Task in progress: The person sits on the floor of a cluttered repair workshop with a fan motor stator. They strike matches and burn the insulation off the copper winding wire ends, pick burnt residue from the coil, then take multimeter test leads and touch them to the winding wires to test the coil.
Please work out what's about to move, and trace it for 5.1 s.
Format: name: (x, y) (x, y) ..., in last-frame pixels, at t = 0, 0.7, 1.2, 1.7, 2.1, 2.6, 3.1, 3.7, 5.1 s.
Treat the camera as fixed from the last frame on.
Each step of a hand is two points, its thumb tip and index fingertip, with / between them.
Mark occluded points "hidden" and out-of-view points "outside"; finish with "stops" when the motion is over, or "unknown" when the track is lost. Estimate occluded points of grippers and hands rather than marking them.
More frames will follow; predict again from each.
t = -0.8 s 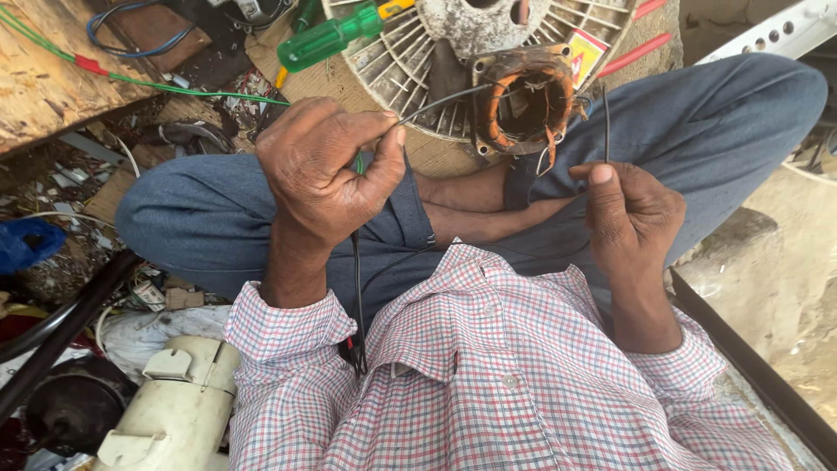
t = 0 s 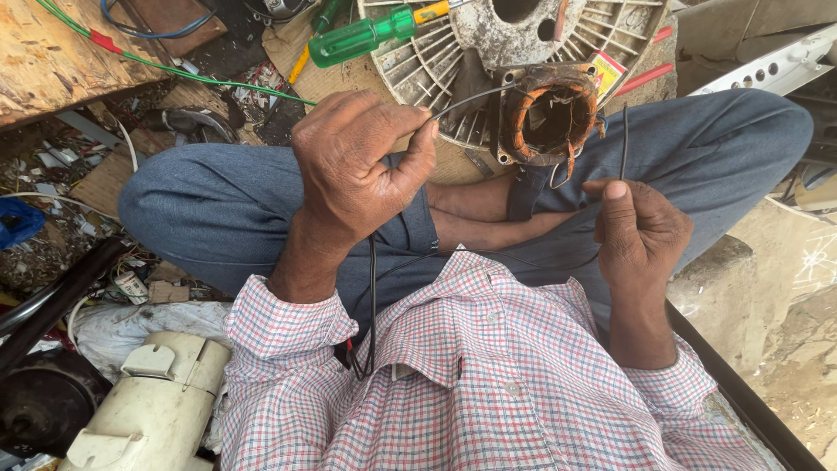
black test lead: (447, 109) (428, 121) (419, 121) (418, 121) (417, 119) (412, 119) (412, 120) (417, 126) (488, 121)
black test lead: (624, 154) (605, 166) (600, 166) (603, 167) (603, 173) (594, 164) stops
left hand: (435, 126)/(422, 119) (410, 134)/(399, 130) (397, 135)/(385, 127) (399, 133)/(389, 124) (397, 132)/(388, 122) (389, 133)/(380, 125) (391, 133)/(381, 123) (398, 138)/(389, 127) (465, 135)/(469, 130)
right hand: (615, 183)/(592, 187) (600, 191)/(578, 192) (595, 192)/(575, 192) (598, 193)/(576, 193) (597, 200)/(578, 196) (589, 190)/(571, 189) stops

